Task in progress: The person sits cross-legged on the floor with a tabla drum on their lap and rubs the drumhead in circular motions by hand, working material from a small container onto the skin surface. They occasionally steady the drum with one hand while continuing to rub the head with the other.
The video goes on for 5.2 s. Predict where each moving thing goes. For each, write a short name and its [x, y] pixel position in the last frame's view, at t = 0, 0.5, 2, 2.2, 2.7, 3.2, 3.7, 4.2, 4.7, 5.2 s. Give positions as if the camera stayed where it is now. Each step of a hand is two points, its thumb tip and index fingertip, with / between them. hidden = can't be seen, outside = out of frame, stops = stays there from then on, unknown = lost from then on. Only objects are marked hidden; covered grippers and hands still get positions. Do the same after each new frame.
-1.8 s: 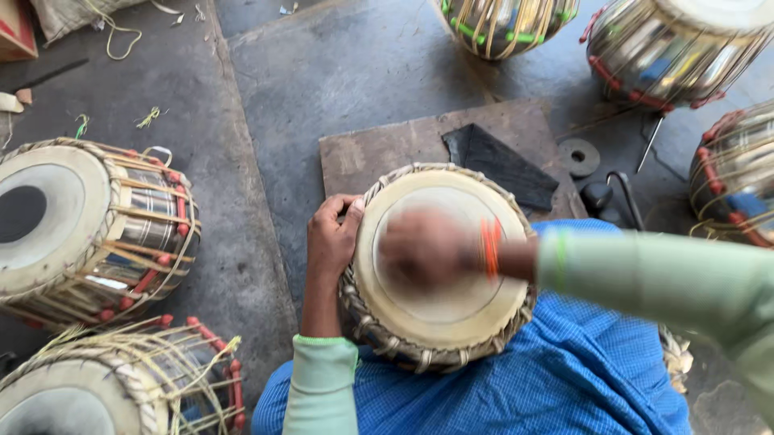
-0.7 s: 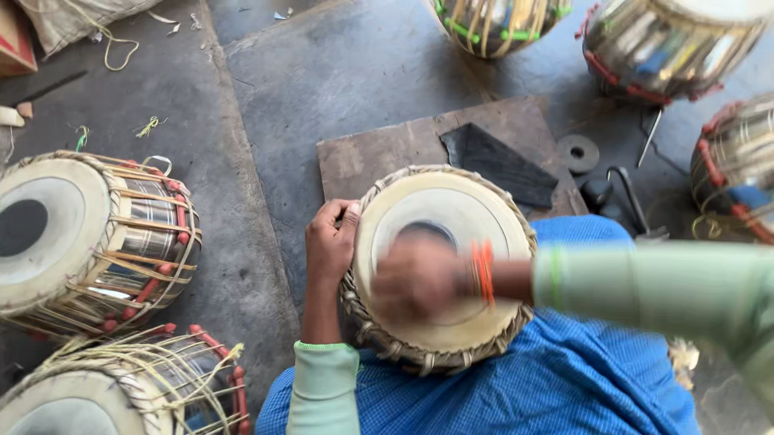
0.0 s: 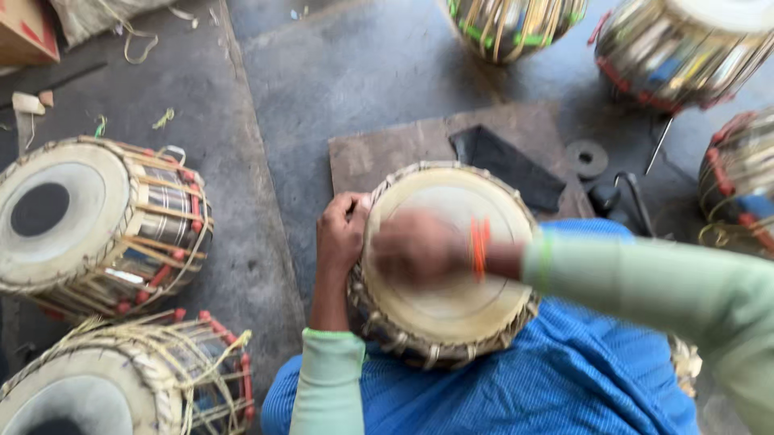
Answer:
tabla drum with cream head and braided rim: [444, 256] [440, 251] [414, 255] [414, 256] [410, 255] stops
left hand: [364, 197]/[365, 197] [356, 205]/[352, 193] [407, 195]/[403, 198] [414, 185]/[411, 183] [421, 192]/[417, 193] [432, 199]/[419, 196] [424, 206]/[410, 220] [390, 218]/[386, 217] [420, 212]/[415, 222] [435, 201]/[423, 202]
right hand: [385, 261]/[390, 252] [388, 254]/[382, 235] [445, 184]/[436, 169] [444, 183]/[436, 169] [446, 178]/[437, 168] stops

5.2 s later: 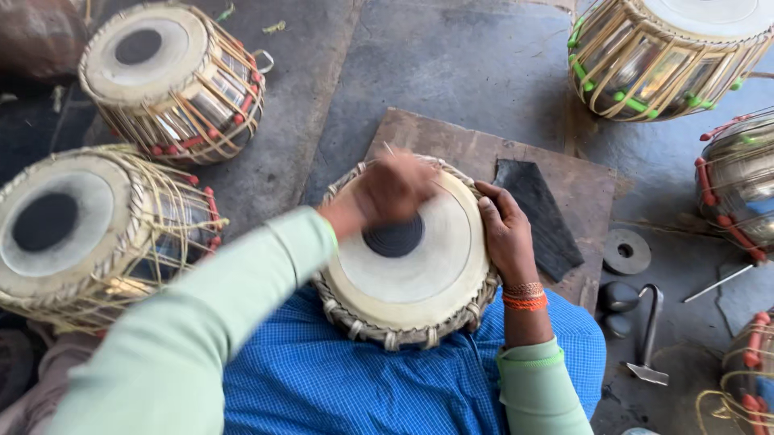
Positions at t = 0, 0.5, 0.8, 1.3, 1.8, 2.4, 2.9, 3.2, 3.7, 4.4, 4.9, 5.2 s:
left hand: [448, 213]/[439, 208] [443, 208]/[435, 206] [449, 210]/[441, 206] [448, 208]/[441, 207] [452, 217]/[443, 215] [434, 206]/[426, 207] [411, 211]/[399, 213] [405, 211]/[395, 214] [422, 213]/[412, 215] [424, 197]/[409, 204] [427, 198]/[416, 205] [423, 203]/[421, 196]

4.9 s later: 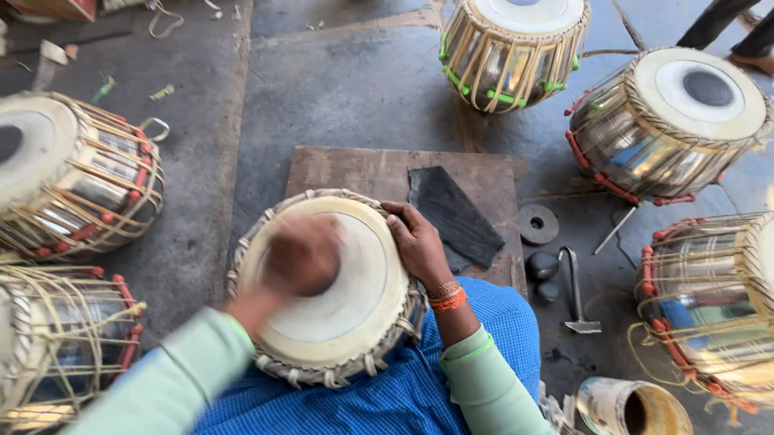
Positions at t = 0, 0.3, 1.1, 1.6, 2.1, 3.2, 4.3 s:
left hand: [337, 228]/[329, 236] [335, 233]/[332, 227] [349, 227]/[342, 207] [367, 240]/[359, 227] [369, 234]/[359, 239] [365, 219]/[367, 214] [352, 236]/[346, 239]

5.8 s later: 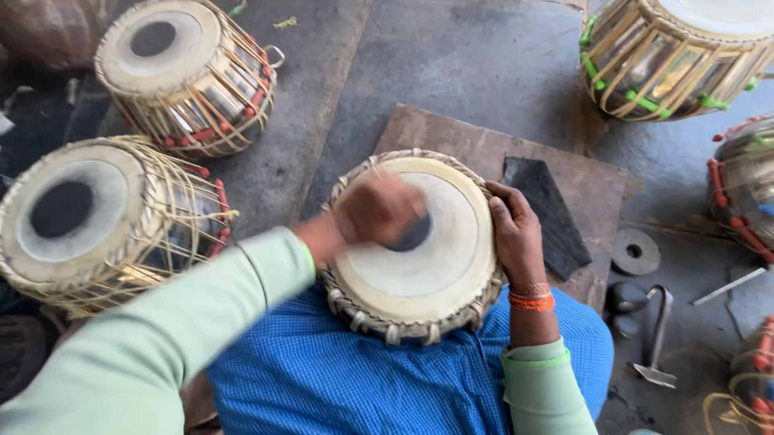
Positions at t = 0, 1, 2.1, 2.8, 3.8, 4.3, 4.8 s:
left hand: [425, 211]/[419, 210] [434, 198]/[427, 201] [444, 208]/[435, 209] [441, 206]/[437, 203] [458, 225]/[452, 226] [450, 189]/[457, 183] [452, 225]/[465, 221]

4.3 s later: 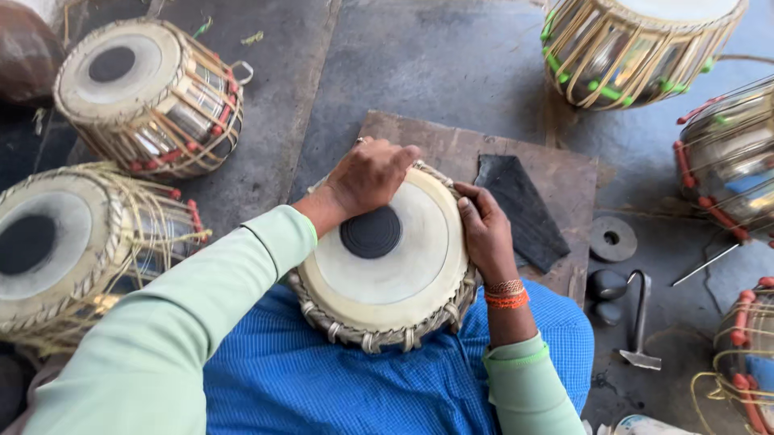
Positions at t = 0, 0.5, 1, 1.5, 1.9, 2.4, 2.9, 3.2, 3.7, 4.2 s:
left hand: [419, 192]/[425, 184] [425, 227]/[437, 222] [423, 207]/[435, 195] [433, 224]/[439, 217] [431, 219]/[428, 215] [411, 189]/[415, 180] [430, 217]/[421, 195] [451, 259]/[436, 229] [434, 207]/[418, 183] [420, 197]/[411, 170]

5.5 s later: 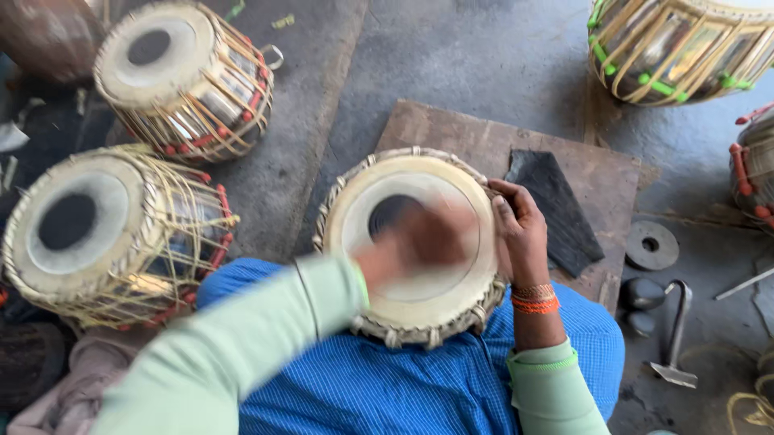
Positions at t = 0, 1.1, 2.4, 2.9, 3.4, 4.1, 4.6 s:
left hand: [465, 194]/[460, 170] [478, 240]/[476, 193] [472, 239]/[467, 194] [447, 235]/[430, 207] [445, 252]/[434, 218] [446, 230]/[442, 210] [453, 208]/[446, 185]

